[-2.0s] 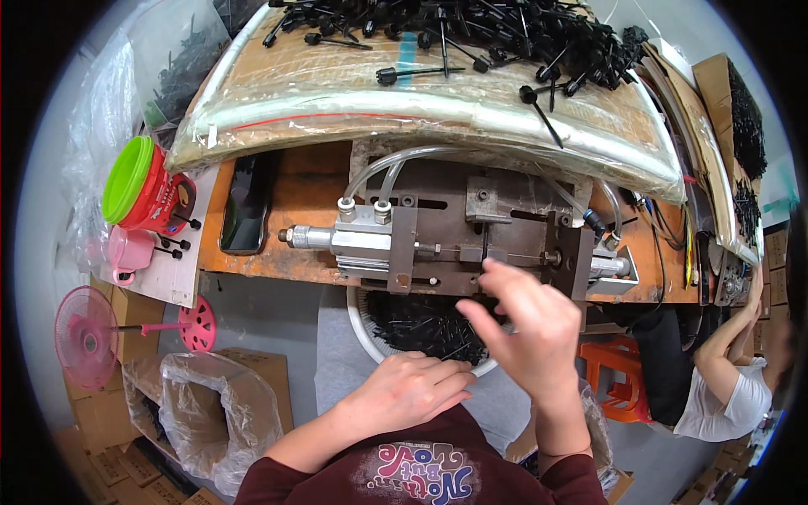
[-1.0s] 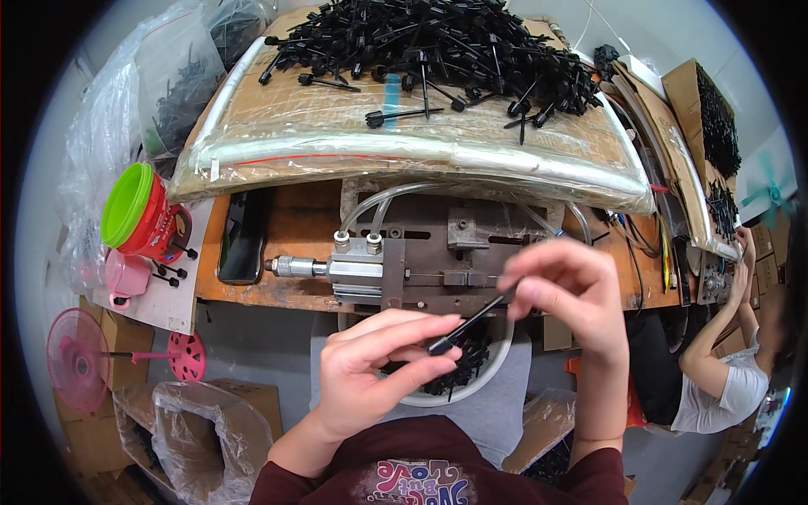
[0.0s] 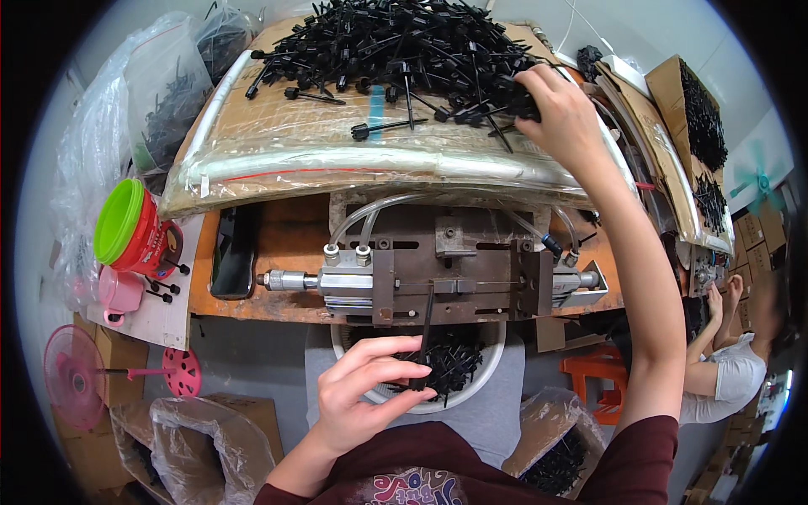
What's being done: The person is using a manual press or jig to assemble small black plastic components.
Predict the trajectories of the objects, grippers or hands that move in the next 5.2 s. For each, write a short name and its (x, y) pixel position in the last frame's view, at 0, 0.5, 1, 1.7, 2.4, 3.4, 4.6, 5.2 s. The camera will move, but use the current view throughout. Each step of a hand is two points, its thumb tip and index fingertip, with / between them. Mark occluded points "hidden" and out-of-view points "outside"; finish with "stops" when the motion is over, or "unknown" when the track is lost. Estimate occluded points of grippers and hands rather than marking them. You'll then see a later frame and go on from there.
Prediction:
black plastic stem with knob: (425, 335) (433, 331) (453, 288) (451, 279) (454, 276) (476, 380) hidden hidden
small bunch of black plastic stems: hidden hidden hidden (467, 125) (460, 120) (609, 75) (457, 358) (448, 364)
left hand: (426, 392)/(421, 367) (435, 381)/(434, 358) (449, 351)/(452, 332) (452, 340)/(455, 323) (453, 339)/(456, 322) (485, 413)/(492, 367) (449, 338)/(471, 322) (449, 356)/(465, 337)
right hand: (524, 118)/(519, 78) (508, 126)/(506, 85) (535, 134)/(512, 101) (493, 136)/(481, 109) (473, 128)/(463, 107) (592, 83)/(582, 63) (460, 409)/(464, 374) (479, 394)/(491, 364)

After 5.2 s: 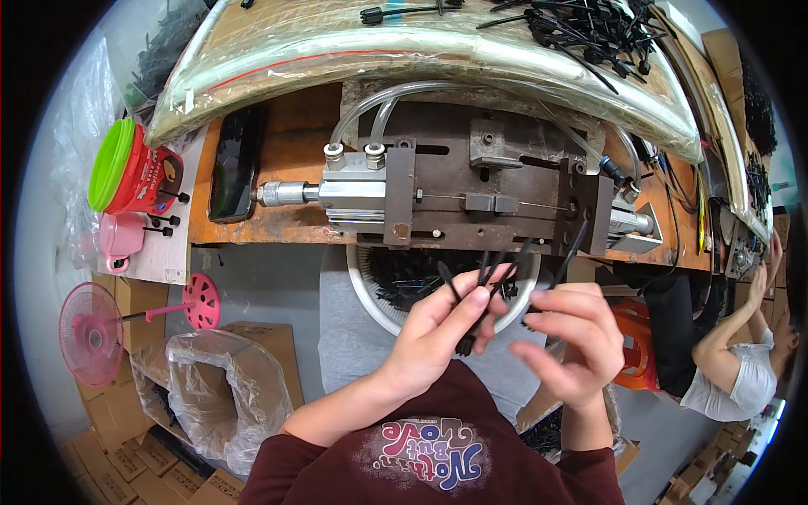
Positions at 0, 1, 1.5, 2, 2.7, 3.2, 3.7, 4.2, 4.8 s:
small bunch of black plastic stems: (477, 300) (425, 293) (446, 307) (427, 295) (427, 303) (437, 299) (431, 307) (445, 307) (455, 271)
black plastic stem with knob: (563, 268) (495, 199) (488, 240) hidden hidden hidden hidden hidden hidden
black plastic stem with knob: hidden hidden hidden hidden hidden (499, 235) (494, 203) (489, 228) hidden
left hand: (479, 291)/(499, 269) (422, 291)/(459, 294) (456, 294)/(478, 299) (427, 273)/(453, 286) (381, 257)/(454, 291) (401, 257)/(462, 292) (376, 263)/(464, 292) (400, 279)/(483, 286) (450, 324)/(449, 246)
right hand: (510, 343)/(531, 310) (495, 270)/(496, 252) (479, 346)/(468, 320) (497, 279)/(504, 265) (469, 338)/(480, 307) (496, 290)/(499, 268) (497, 267)/(498, 250) (448, 351)/(447, 329) (491, 267)/(496, 247)

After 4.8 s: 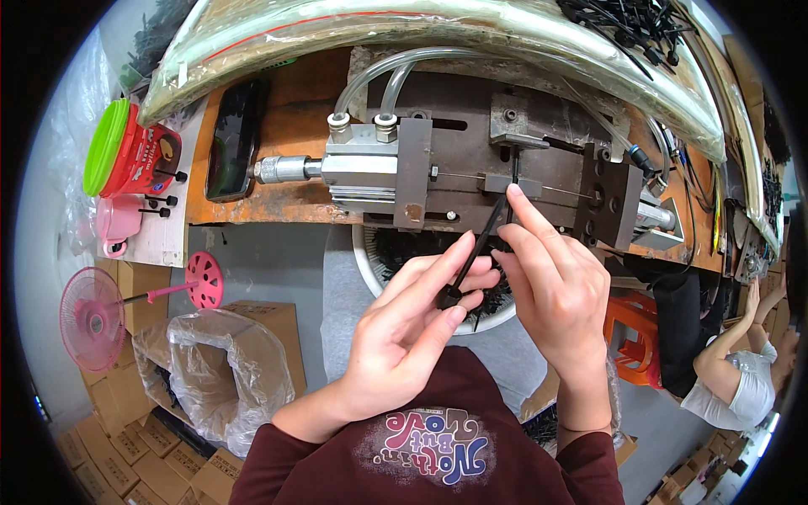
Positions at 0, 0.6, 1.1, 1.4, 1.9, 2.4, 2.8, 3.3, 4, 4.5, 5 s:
small bunch of black plastic stems: (470, 259) (480, 239) (515, 180) (513, 174) (515, 176) (524, 251) hidden hidden hidden hidden hidden
bundle of black plastic stems: hidden hidden (576, 8) (570, 2) outside hidden (647, 30) (562, 236) (557, 251) (589, 262) (615, 264)
black plastic stem with knob: hidden hidden hidden hidden hidden hidden hidden hidden hidden (489, 213) (511, 183)
left hand: (462, 317)/(464, 231) (467, 309)/(476, 268) (500, 263)/(507, 241) (498, 258)/(507, 235) (499, 254)/(507, 236) (520, 323)/(524, 292) (488, 211)/(468, 100) (503, 255)/(524, 221) (500, 266)/(509, 239) (490, 280)/(494, 237) (499, 255)/(506, 237)
right hand: (507, 255)/(514, 234) (585, 182)/(607, 171) (613, 29)/(606, 9) (599, 23)/(589, 7) outside unknown

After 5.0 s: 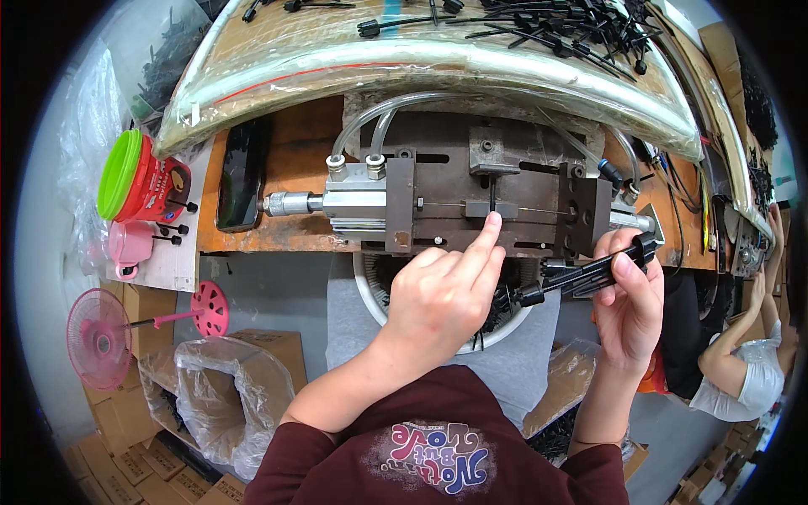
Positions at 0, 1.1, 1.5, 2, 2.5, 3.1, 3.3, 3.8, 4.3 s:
bundle of black plastic stems: (591, 271) (585, 273) (611, 248) (605, 266) (575, 304) (631, 279) (624, 296) (568, 296) (583, 289)
black plastic stem with knob: hidden (529, 309) (492, 225) (493, 208) (494, 229) hidden hidden hidden hidden
left hand: (486, 274)/(490, 256) (498, 354)/(502, 307) (487, 289)/(491, 270) (485, 276)/(490, 255) (507, 353)/(527, 311) (487, 279)/(488, 262) (489, 275)/(492, 256) (518, 322)/(526, 288) (487, 286)/(494, 264)
right hand: (617, 259)/(611, 243) (607, 260)/(601, 243) (636, 248)/(633, 229) (628, 262)/(623, 243) (589, 296)/(583, 279) (624, 286)/(648, 277) (596, 290)/(629, 294) (552, 309)/(566, 291) (575, 284)/(586, 275)

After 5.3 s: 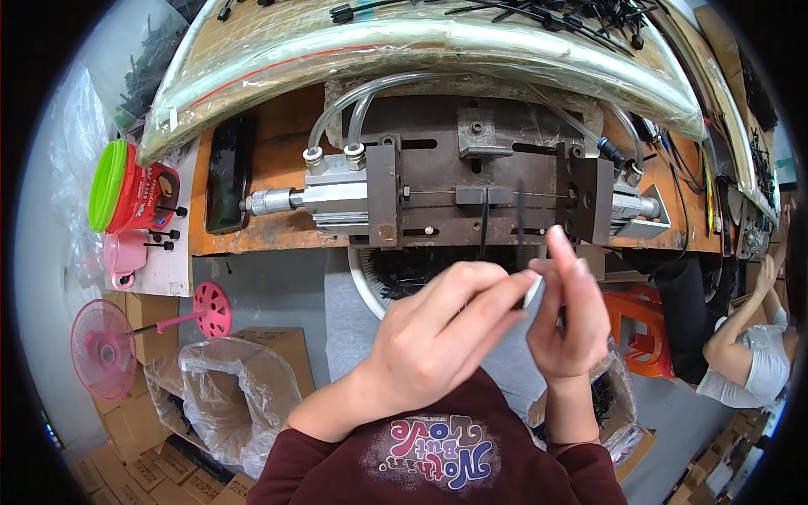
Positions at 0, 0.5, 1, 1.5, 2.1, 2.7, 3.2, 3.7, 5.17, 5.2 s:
bundle of black plastic stems: (597, 277) (603, 276) (541, 251) (489, 197) (498, 187) hidden hidden hidden hidden hidden
black plastic stem with knob: (521, 240) (486, 195) (486, 199) hidden hidden hidden hidden hidden hidden hidden
left hand: (508, 313)/(521, 285) (483, 266)/(489, 240) (480, 277)/(484, 252) (512, 451)/(529, 425) outside (404, 367)/(418, 364) (375, 319)/(374, 304) (316, 343)/(298, 324) (372, 255)/(354, 218) (372, 255)/(354, 217)
right hand: (538, 273)/(556, 249) (554, 338)/(615, 260) (521, 280)/(540, 261) (487, 262)/(493, 245) (493, 249)/(499, 236) (474, 329)/(471, 308) (482, 354)/(484, 344) (507, 322)/(524, 299) (476, 291)/(482, 238) (475, 287)/(481, 235)

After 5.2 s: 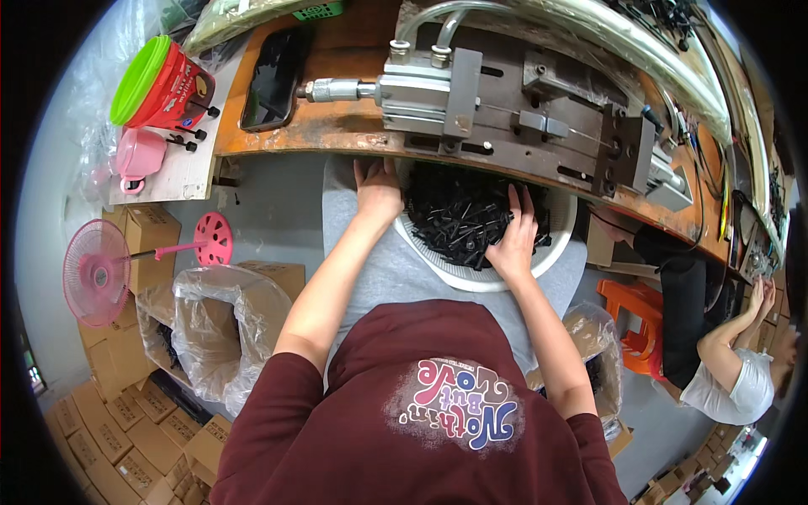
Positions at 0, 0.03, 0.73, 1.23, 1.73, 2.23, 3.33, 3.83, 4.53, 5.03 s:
black plastic stem with knob: hidden hidden hidden hidden outside (604, 83) (538, 128) (538, 153) hidden hidden
black plastic stem with knob: hidden hidden hidden hidden outside (649, 42) (631, 157) (578, 168) (542, 130) hidden
black plastic stem with knob: outside outside outside outside outside outside outside outside outside (553, 130)
left hand: (394, 191)/(382, 152) (394, 191)/(383, 151) (401, 242)/(395, 204) (439, 263)/(445, 227) (448, 263)/(458, 227) (516, 215)/(532, 153) (530, 196)/(533, 174) (502, 15)/outside outside (535, 211)/(549, 175)
right hand: (494, 241)/(510, 188) (493, 237)/(509, 184) (505, 239)/(527, 194) outside outside (641, 43)/(616, 53) (624, 214)/(637, 193) (561, 217)/(574, 193) (535, 195)/(541, 175) outside

